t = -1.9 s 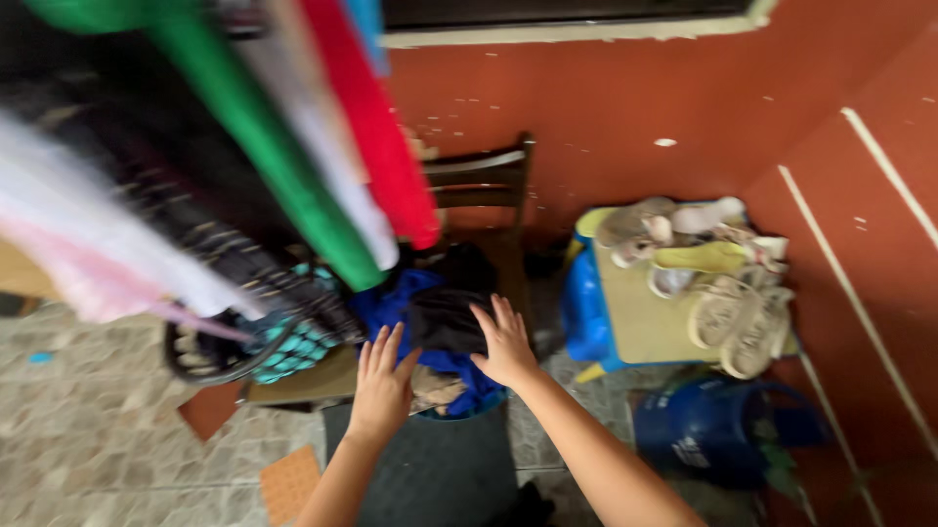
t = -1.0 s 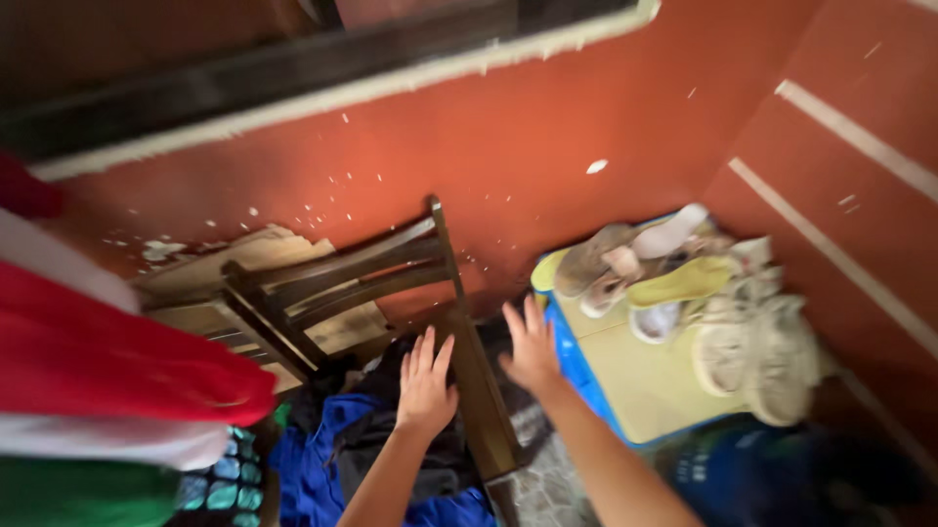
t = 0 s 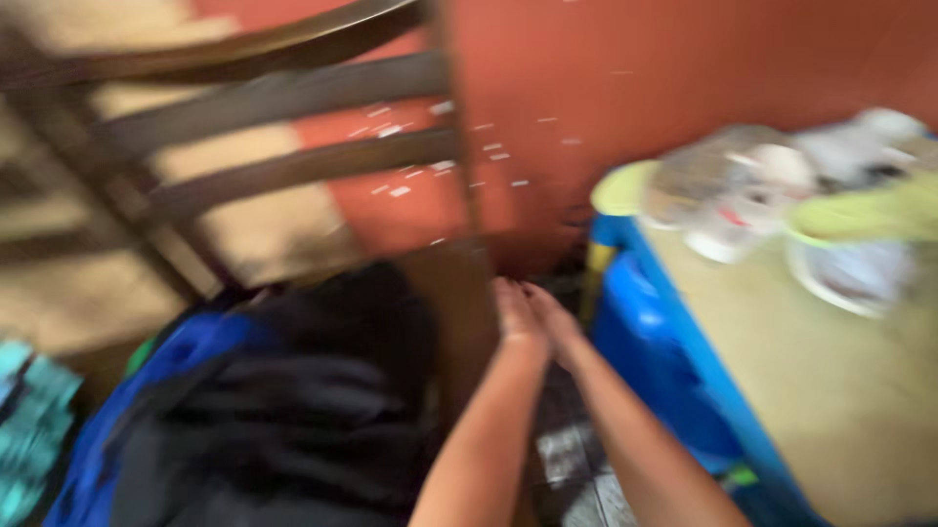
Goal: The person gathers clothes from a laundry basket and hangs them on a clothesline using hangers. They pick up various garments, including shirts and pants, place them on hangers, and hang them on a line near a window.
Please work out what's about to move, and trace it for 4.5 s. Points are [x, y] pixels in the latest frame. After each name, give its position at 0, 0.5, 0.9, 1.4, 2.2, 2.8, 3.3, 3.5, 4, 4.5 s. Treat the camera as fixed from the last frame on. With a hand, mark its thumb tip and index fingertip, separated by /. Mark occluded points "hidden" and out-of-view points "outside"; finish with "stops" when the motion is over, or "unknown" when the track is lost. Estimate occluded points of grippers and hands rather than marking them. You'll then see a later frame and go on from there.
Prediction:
bunch of black plastic hangers: hidden [572, 230] [572, 230] [574, 221] [485, 241] [502, 222] [489, 233] [502, 241] [509, 257] [481, 248]
left hand: [533, 312]/[521, 282] [490, 325]/[500, 289] [472, 314]/[478, 272] [481, 271]/[465, 224] [490, 276]/[492, 255] [493, 276]/[497, 268] [477, 268]/[486, 267] [498, 285]/[508, 270] [519, 267]/[526, 255] [479, 266]/[482, 261]
right hand: [535, 294]/[522, 283] [493, 307]/[500, 294] [479, 297]/[495, 287] [539, 246]/[548, 216] [483, 216]/[471, 191] [512, 324]/[511, 308] [534, 245]/[532, 244] [537, 255]/[533, 247] [515, 241]/[520, 233] [507, 298]/[500, 286]

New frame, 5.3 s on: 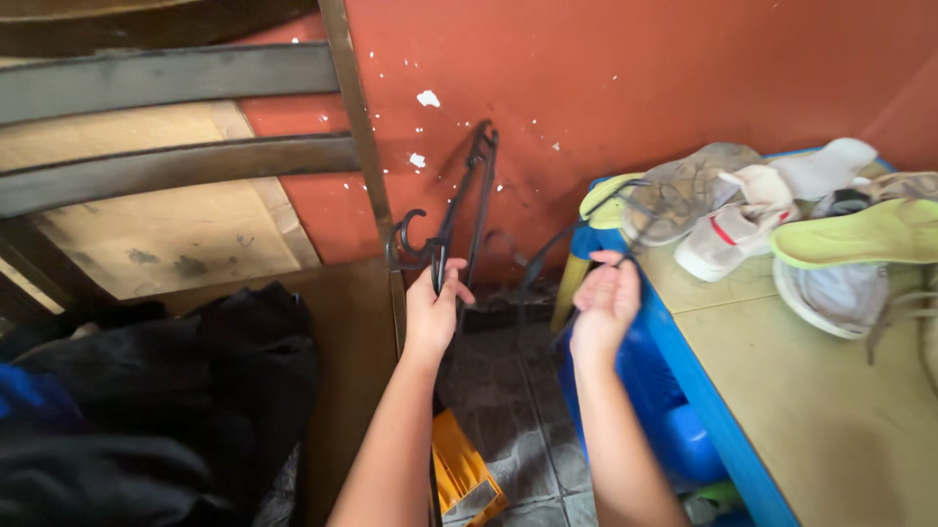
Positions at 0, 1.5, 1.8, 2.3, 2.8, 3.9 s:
bunch of black plastic hangers: [457, 234] [474, 260] [475, 257] [474, 266] [477, 282] [482, 264]
left hand: [454, 271]/[464, 265] [480, 275]/[477, 289] [478, 287]/[480, 286] [473, 289]/[477, 285] [467, 280]/[481, 277] [482, 280]/[489, 276]
right hand: [612, 267]/[596, 264] [504, 278]/[502, 268] [525, 306]/[525, 294] [629, 270]/[614, 270] [546, 207]/[536, 199] [526, 403]/[521, 384]

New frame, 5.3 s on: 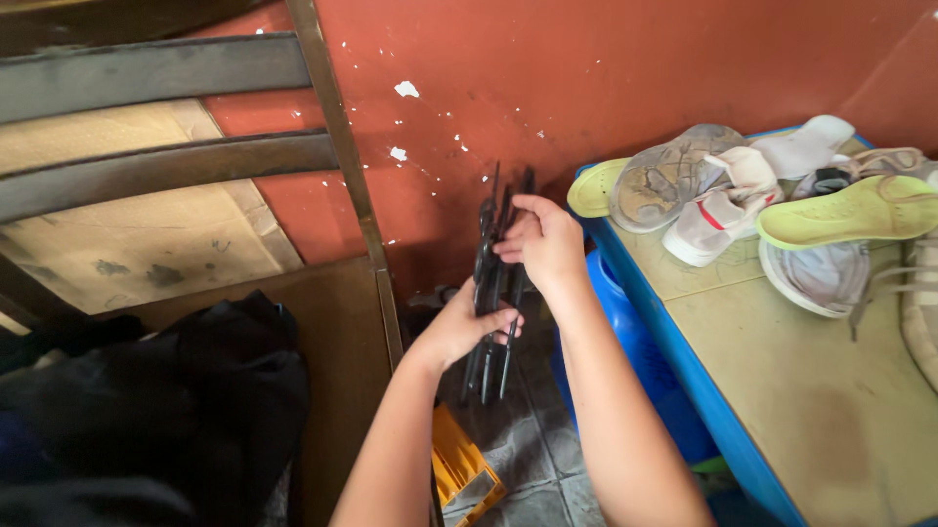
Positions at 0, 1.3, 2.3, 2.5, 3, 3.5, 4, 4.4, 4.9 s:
bunch of black plastic hangers: [494, 278] [471, 271] [462, 337] [476, 309] [458, 285] [464, 277] [481, 269] [489, 258] [504, 249]
blue plastic water jug: [638, 351] [638, 351] [638, 351] [638, 351] [639, 341] [658, 378] stops
left hand: [512, 310]/[502, 286] [469, 293]/[464, 281] [466, 314]/[487, 294] [474, 288]/[495, 290] [466, 269]/[478, 266] [478, 263]/[479, 261] [501, 283]/[499, 273] [500, 279]/[498, 267] [503, 293]/[503, 276]
right hand: [522, 213]/[516, 197] [479, 333]/[477, 329] [446, 253]/[431, 262] [480, 217]/[470, 197] [559, 288]/[562, 264] [579, 333]/[587, 306] [573, 277]/[568, 275] [554, 248]/[546, 248] [550, 242]/[543, 242]

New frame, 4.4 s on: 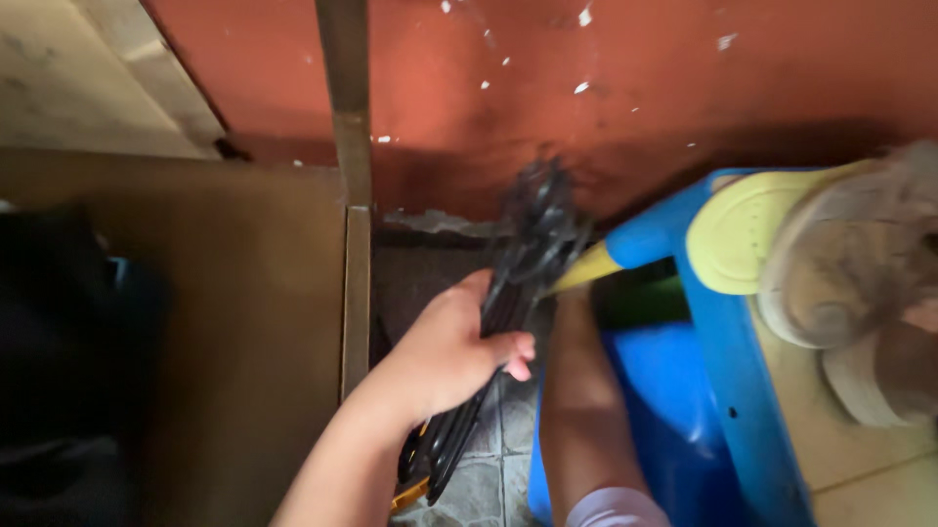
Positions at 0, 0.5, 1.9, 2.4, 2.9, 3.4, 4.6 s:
bunch of black plastic hangers: [513, 293] [544, 286] [483, 422] [460, 416] [506, 425] [493, 437] hidden
blue plastic water jug: [667, 425] [667, 425] [667, 425] [667, 425] [630, 489] [614, 420] hidden
left hand: [521, 345]/[523, 313] [517, 371]/[526, 334] [524, 451]/[521, 389] [506, 432]/[505, 394] [519, 442]/[515, 408] [539, 474]/[525, 418] unknown
right hand: [575, 225]/[565, 218] [574, 217]/[565, 211] outside/[463, 505] outside/[442, 520] outside outside unknown

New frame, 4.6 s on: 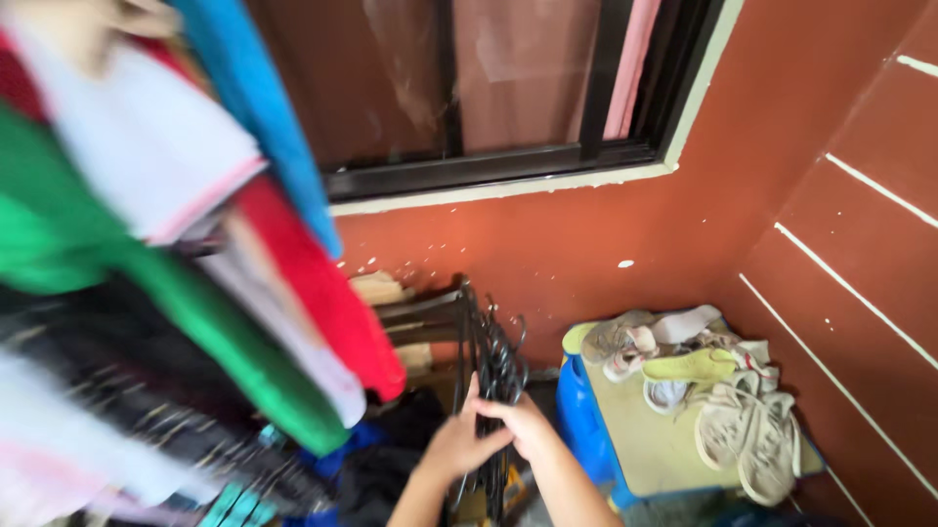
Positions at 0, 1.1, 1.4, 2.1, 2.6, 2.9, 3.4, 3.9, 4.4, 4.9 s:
bunch of black plastic hangers: [495, 392] outside outside hidden hidden hidden hidden hidden hidden outside
left hand: [506, 430]/[472, 375] outside outside unknown
right hand: [478, 406]/[478, 389] outside outside unknown

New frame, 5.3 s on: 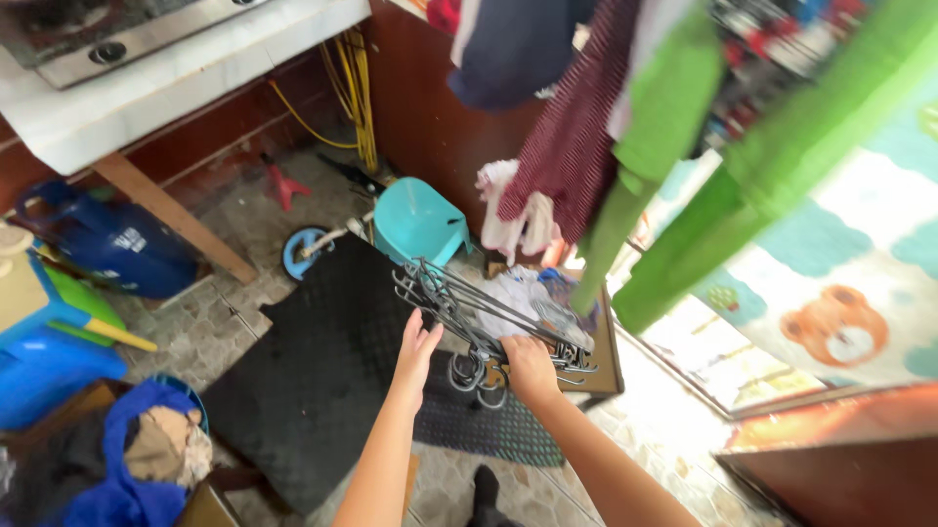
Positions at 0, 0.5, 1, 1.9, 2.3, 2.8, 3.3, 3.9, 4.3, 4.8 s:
bunch of black plastic hangers: [484, 329] [613, 398] [879, 470] outside outside outside outside outside outside outside
left hand: [440, 328]/[419, 311] [594, 393]/[570, 337] [815, 469]/[819, 412] [936, 445]/[927, 403] outside outside [909, 424]/[921, 391] [910, 384]/[906, 349] [908, 380]/[914, 357] [896, 337]/[892, 336]
right hand: [511, 360]/[502, 343] [638, 436]/[625, 415] outside/[890, 506] outside outside outside outside outside outside outside

